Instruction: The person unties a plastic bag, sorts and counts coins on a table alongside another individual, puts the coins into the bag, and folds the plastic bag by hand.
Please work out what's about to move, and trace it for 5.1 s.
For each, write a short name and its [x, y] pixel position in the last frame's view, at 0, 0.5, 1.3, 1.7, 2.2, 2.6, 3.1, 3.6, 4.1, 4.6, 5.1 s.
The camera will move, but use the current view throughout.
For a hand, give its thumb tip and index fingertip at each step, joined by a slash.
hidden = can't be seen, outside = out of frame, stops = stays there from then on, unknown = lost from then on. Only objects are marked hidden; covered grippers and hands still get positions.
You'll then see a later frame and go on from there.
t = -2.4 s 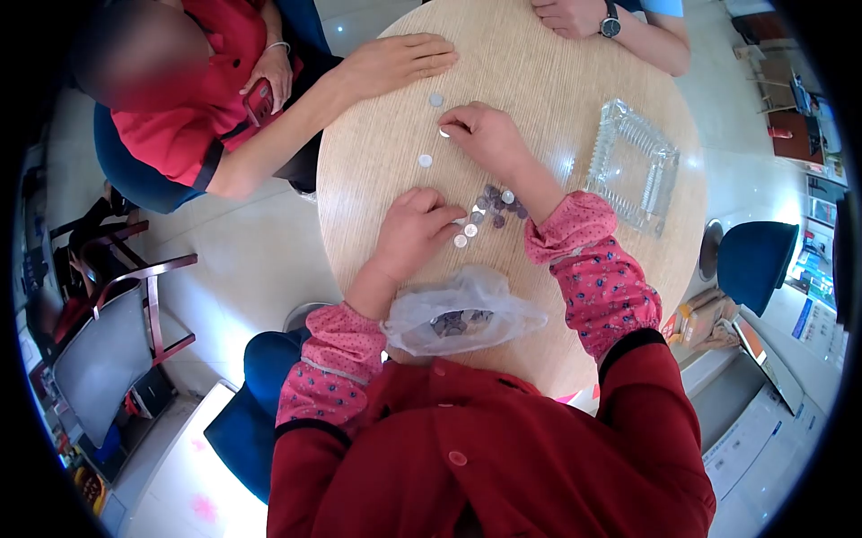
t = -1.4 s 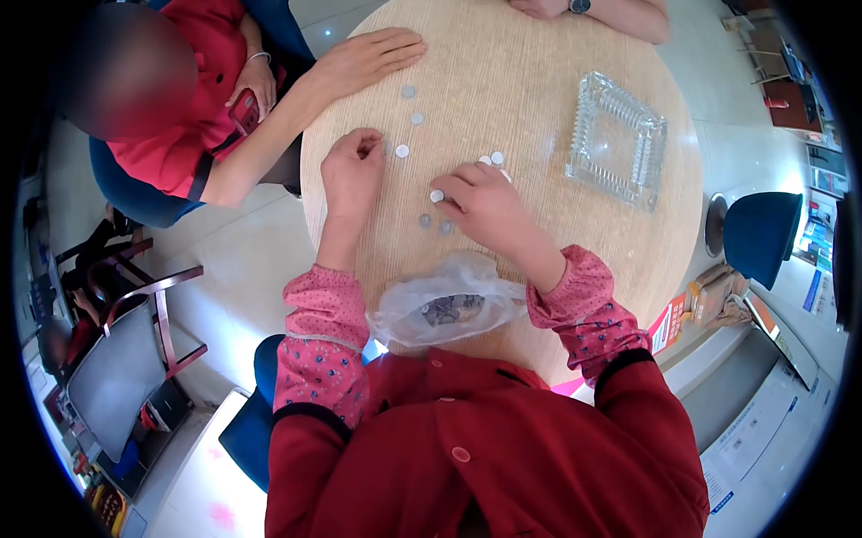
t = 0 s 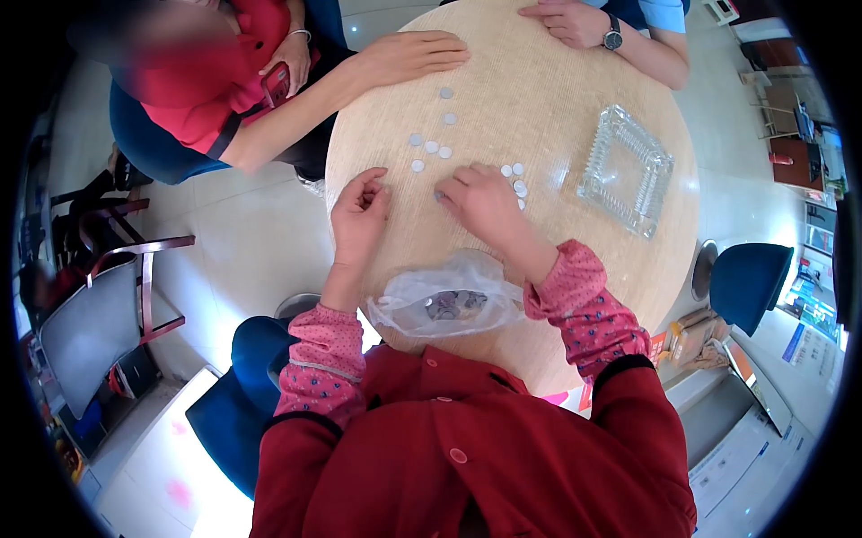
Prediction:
silver coin: hidden hidden [477, 204] [457, 208] [418, 181] stops
left hand: [388, 193]/[384, 173] [463, 222]/[466, 202] [468, 217]/[469, 196] [460, 217]/[458, 201] [477, 209]/[474, 189] [475, 218]/[472, 203] [444, 210]/[446, 191] [487, 203]/[484, 187] [467, 195]/[465, 180] [489, 190]/[491, 177] [484, 194]/[489, 179]
right hand: [447, 202]/[446, 193] [508, 220]/[508, 210] [508, 237]/[508, 230] stops

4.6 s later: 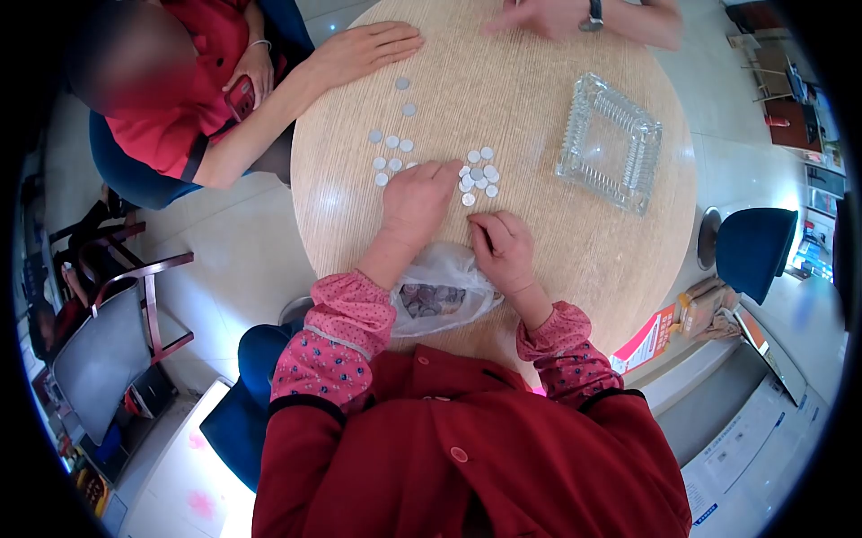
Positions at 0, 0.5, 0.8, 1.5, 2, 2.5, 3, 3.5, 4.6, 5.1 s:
pile of silver coins: [478, 175] [478, 175] [483, 174] [483, 196] [483, 211] [487, 203] stops
left hand: [456, 179]/[457, 166] [451, 183]/[454, 168] [486, 206]/[475, 163] [486, 219]/[487, 190] [473, 214]/[482, 197] [446, 166]/[467, 148] [409, 185]/[421, 164] [379, 212]/[388, 194] stops
right hand: [476, 228]/[475, 222] [479, 229]/[476, 224] [510, 192]/[509, 178] [485, 183]/[482, 164] [555, 206]/[566, 150] [712, 213]/[696, 151] [655, 173]/[627, 133] [547, 232]/[541, 224] [548, 225]/[543, 221] [548, 224]/[543, 222]

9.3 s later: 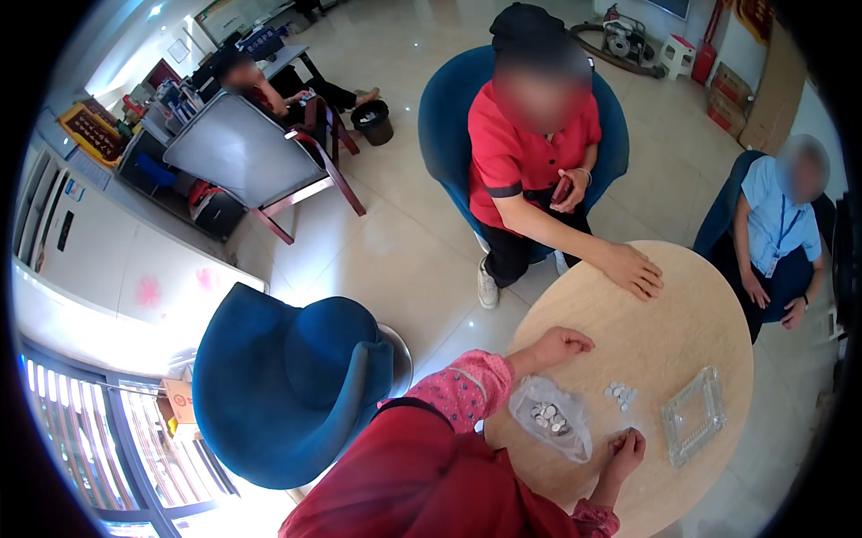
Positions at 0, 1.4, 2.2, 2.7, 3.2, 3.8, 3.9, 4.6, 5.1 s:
pile of silver coins: [621, 395] [624, 397] [622, 413] [623, 420] [617, 425] [612, 428] [617, 437] [618, 430] [618, 430]
left hand: [578, 347]/[590, 347] [544, 367]/[554, 363] [542, 367]/[553, 363] unknown
right hand: [633, 432]/[631, 431] [613, 402]/[620, 394] [620, 417]/[628, 410] [613, 426]/[636, 415] [612, 430]/[623, 421] [604, 424]/[625, 408] [606, 432]/[618, 418] stops

